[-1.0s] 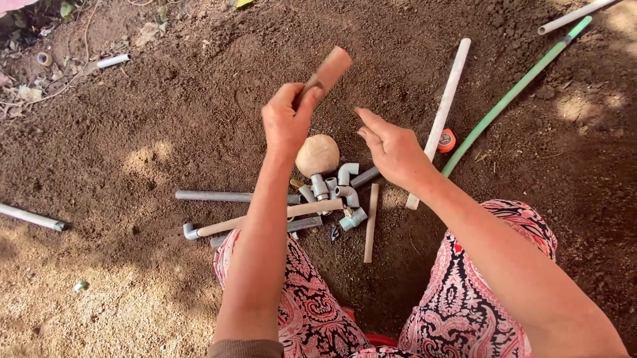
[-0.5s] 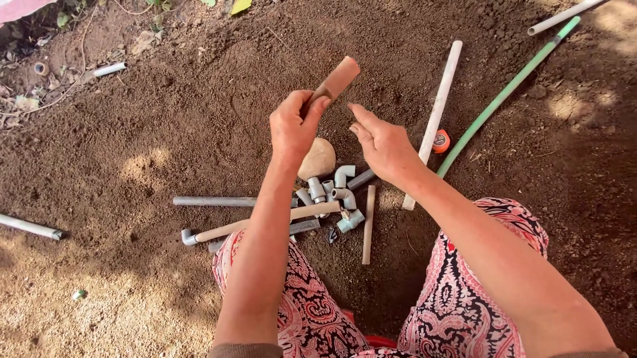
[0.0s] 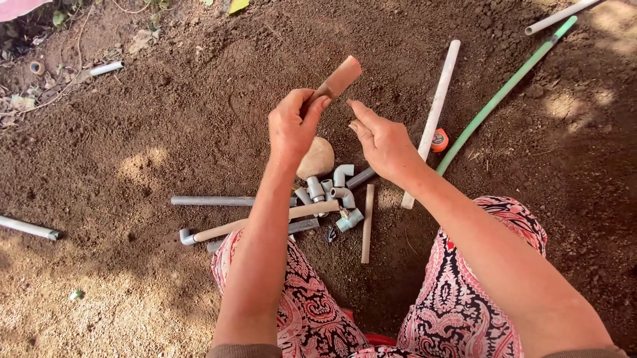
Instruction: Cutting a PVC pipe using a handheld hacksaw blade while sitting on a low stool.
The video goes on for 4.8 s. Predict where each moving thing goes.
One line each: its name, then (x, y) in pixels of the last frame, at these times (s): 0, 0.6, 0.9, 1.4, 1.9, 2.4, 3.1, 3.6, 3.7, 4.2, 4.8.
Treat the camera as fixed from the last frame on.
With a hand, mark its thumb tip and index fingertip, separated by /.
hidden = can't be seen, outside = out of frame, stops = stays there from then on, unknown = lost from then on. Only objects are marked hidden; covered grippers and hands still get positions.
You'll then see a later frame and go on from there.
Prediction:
short brown PVC pipe: (332, 85) (330, 81) (316, 71) (323, 72) (324, 72) (339, 79) (333, 85) (328, 81) (327, 81) (309, 70) (321, 79)
thin hacksaw blade: (343, 97) (339, 96) (337, 100) (339, 96) (340, 96) (347, 94) (339, 96) (337, 96) (337, 97) (329, 96) (332, 97)
left hand: (324, 96)/(317, 96) (322, 96)/(314, 94) (310, 90)/(303, 89) (315, 91)/(308, 89) (316, 90)/(310, 88) (329, 94)/(320, 90) (326, 99)/(317, 101) (324, 97)/(313, 101) (324, 97)/(313, 99) (305, 88)/(297, 89) (313, 95)/(304, 95)
right hand: (355, 125)/(349, 99) (350, 126)/(344, 96) (349, 130)/(342, 102) (352, 128)/(346, 102) (350, 126)/(345, 100) (354, 124)/(348, 97) (349, 126)/(345, 96) (348, 129)/(346, 100) stops

